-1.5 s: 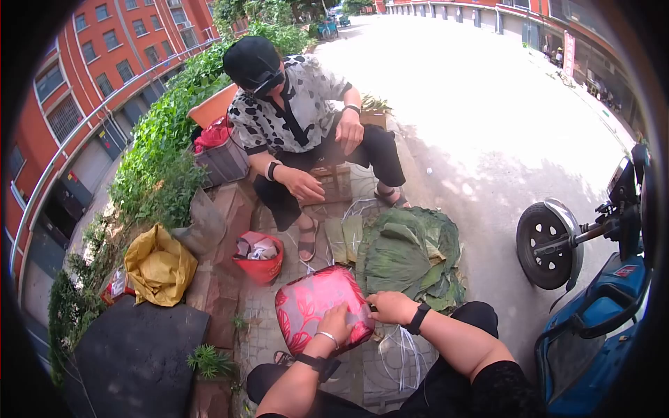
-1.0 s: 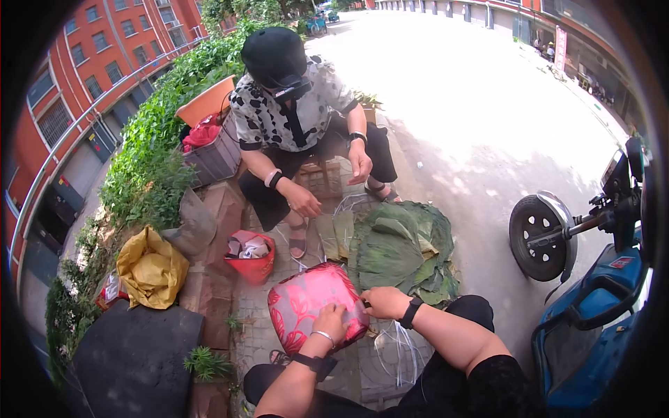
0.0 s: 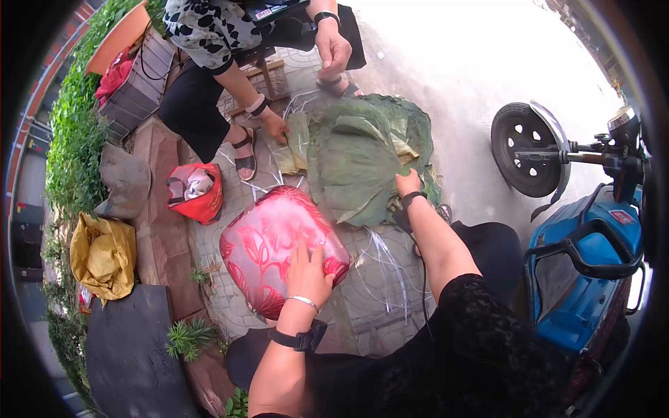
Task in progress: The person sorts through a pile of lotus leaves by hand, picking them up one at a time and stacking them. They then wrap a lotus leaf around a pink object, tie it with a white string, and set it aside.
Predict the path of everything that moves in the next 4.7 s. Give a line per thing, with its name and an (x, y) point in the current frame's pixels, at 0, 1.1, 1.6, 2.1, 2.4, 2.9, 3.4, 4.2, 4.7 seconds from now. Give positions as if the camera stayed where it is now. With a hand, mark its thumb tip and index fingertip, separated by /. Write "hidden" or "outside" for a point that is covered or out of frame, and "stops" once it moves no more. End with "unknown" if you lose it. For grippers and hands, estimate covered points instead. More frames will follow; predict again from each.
grey-green lotus leaf with tan underside: (358, 170) (358, 162) (375, 179) outside outside outside (190, 408) (150, 382) (174, 350)
bright green lotus leaf: hidden hidden hidden hidden hidden hidden outside (239, 353) (243, 346)
left hand: (330, 275)/(319, 247) (332, 270)/(322, 242) (322, 264)/(314, 248) (360, 352)/(369, 320) (314, 390)/(329, 372) outside/(244, 401) (247, 354)/(241, 338) (187, 348)/(178, 339) (213, 319)/(201, 308)
right hand: (395, 173)/(409, 168) (386, 161)/(397, 161) (432, 166)/(430, 159) (381, 369)/(373, 364) (340, 407)/(322, 411) outside (266, 361)/(241, 354) (327, 285)/(332, 262) (310, 250)/(314, 221)

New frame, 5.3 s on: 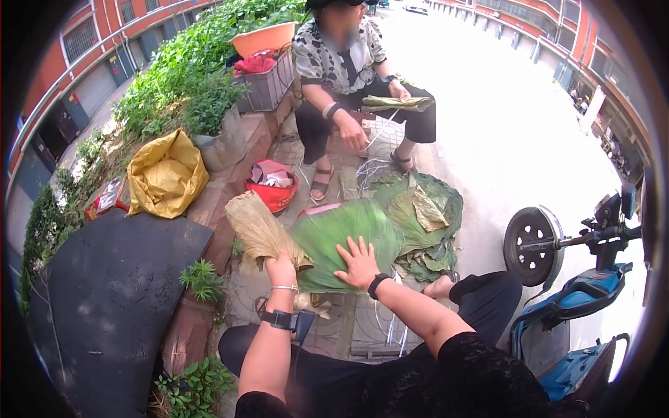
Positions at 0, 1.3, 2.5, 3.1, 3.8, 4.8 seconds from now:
grey-green lotus leaf with tan underside: (261, 230) (290, 202) (268, 212) (237, 219) (293, 226) (294, 230)
bright green lotus leaf: (345, 242) (321, 273) stops
large dull green lotus leaf: hidden hidden (345, 211) (334, 224) (347, 237) (352, 233)
left hand: (284, 246)/(276, 237) (315, 245)/(317, 237) (271, 234)/(262, 223) (248, 232)/(233, 221) (303, 248)/(296, 239) (301, 253)/(295, 244)
right hand: (336, 274)/(339, 245) (319, 267)/(314, 240) (362, 247)/(362, 238) (367, 250)/(365, 244) (367, 252)/(380, 236) (398, 229)/(414, 214)

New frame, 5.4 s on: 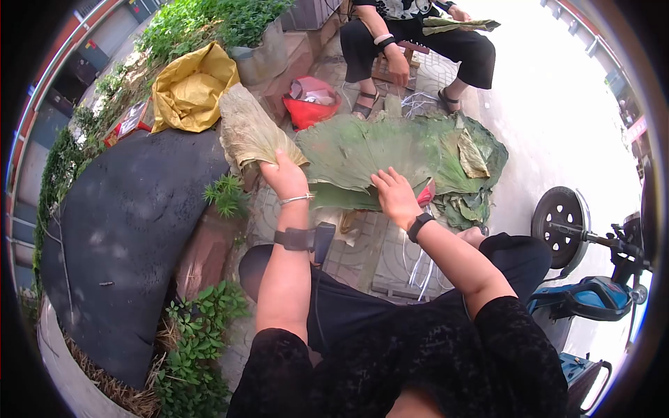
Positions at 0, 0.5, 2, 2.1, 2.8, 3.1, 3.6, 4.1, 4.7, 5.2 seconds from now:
grey-green lotus leaf with tan underside: (254, 134) (355, 156) (359, 142) (360, 142) (370, 138) (372, 140) (372, 147) (380, 153) (376, 152) (381, 150)
large dull green lotus leaf: (361, 155) (320, 179) (320, 179) (320, 179) (320, 179) (320, 179) (320, 179) hidden hidden hidden
grey-green lotus leaf with pale edge: hidden (384, 146) (391, 158) (394, 156) (420, 149) hidden hidden hidden hidden hidden
left hand: (277, 149)/(271, 143) (376, 194)/(374, 179) (351, 170)/(355, 162) (358, 171)/(362, 164) (381, 184)/(390, 164) (388, 185)/(396, 170) (393, 194)/(393, 174) (385, 195)/(385, 165) (385, 199)/(382, 163) (383, 195)/(388, 159)
right hand: (382, 194)/(375, 178) (389, 175)/(385, 172) (419, 160)/(421, 159) (422, 154)/(425, 154) (396, 185)/(399, 167) (407, 169)/(412, 150) (419, 154)/(425, 134) (429, 159)/(435, 153) (413, 162)/(424, 143) (436, 144)/(435, 119)

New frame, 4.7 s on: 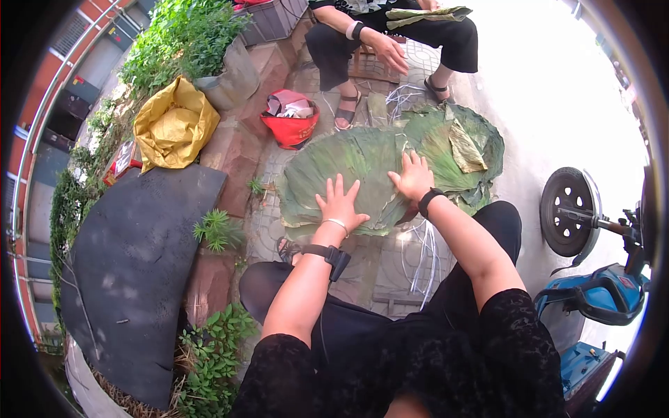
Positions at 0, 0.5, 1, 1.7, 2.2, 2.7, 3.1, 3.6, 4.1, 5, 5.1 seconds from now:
grey-green lotus leaf with tan underside: (350, 170) (353, 169) (351, 167) (361, 162) (357, 162) (351, 174) (350, 162) (356, 158) (355, 178) (351, 182) (350, 183)
bright green lotus leaf: (301, 232) (301, 232) (301, 232) (301, 232) (301, 232) (301, 232) (301, 232) (301, 232) (383, 158) (383, 153) (387, 151)
large dull green lotus leaf: hidden hidden hidden hidden hidden (388, 153) (362, 188) (354, 195) (353, 200) stops
grey-green lotus leaf with pale edge: hidden hidden hidden (397, 156) (372, 172) (371, 182) hidden hidden hidden hidden hidden
left hand: (364, 220)/(357, 182) (362, 216)/(363, 177) (378, 199)/(372, 179) (339, 150)/(360, 156) (362, 164)/(364, 165) (356, 176)/(358, 173) (359, 171)/(359, 171) (347, 171)/(360, 174) (348, 172)/(359, 173) (344, 173)/(355, 174) (343, 174)/(354, 175)
right hand: (392, 175)/(404, 151) (415, 152)/(410, 123) (402, 147)/(416, 127) (411, 138)/(418, 127) (378, 196)/(372, 189) (399, 150)/(403, 144) (379, 197)/(371, 182) (399, 173)/(389, 154) (424, 158)/(439, 151) (423, 150)/(428, 140) (431, 146)/(433, 137)

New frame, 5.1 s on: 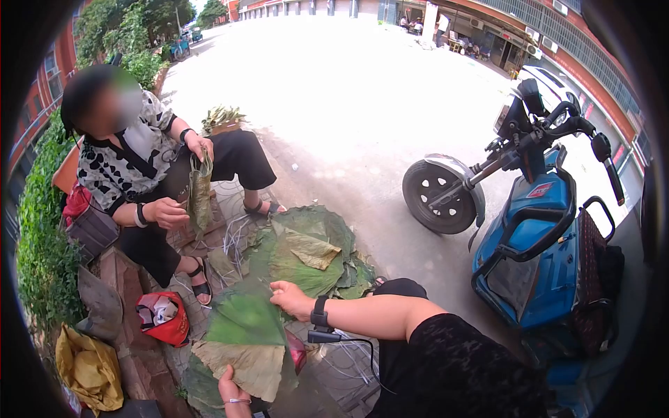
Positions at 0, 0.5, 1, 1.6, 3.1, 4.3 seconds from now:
grey-green lotus leaf with tan underside: (238, 366) (243, 364) (220, 374) (219, 372) (227, 359) (230, 358)
bright green lotus leaf: (246, 317) (243, 323) (243, 354) (241, 351) (252, 318) hidden
left hand: (228, 364)/(236, 357) (228, 362)/(236, 355) (229, 363)/(238, 355) (199, 362)/(230, 345) (262, 351)/(247, 336) (271, 353)/(255, 335)
right hand: (269, 298)/(267, 285) (257, 299)/(259, 298) (267, 390)/(249, 381) (276, 377)/(242, 355) (268, 309)/(265, 287) (260, 324)/(247, 314)

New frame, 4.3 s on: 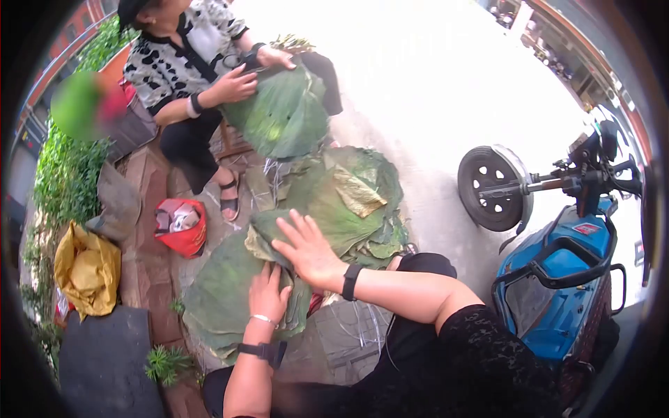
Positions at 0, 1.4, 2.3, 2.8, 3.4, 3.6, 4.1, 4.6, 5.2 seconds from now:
right hand: (292, 256)/(280, 243) (314, 241)/(314, 232) (297, 274)/(293, 267) (304, 270)/(298, 254) (302, 274)/(295, 259) (295, 278)/(285, 257) (300, 280)/(291, 259) stops

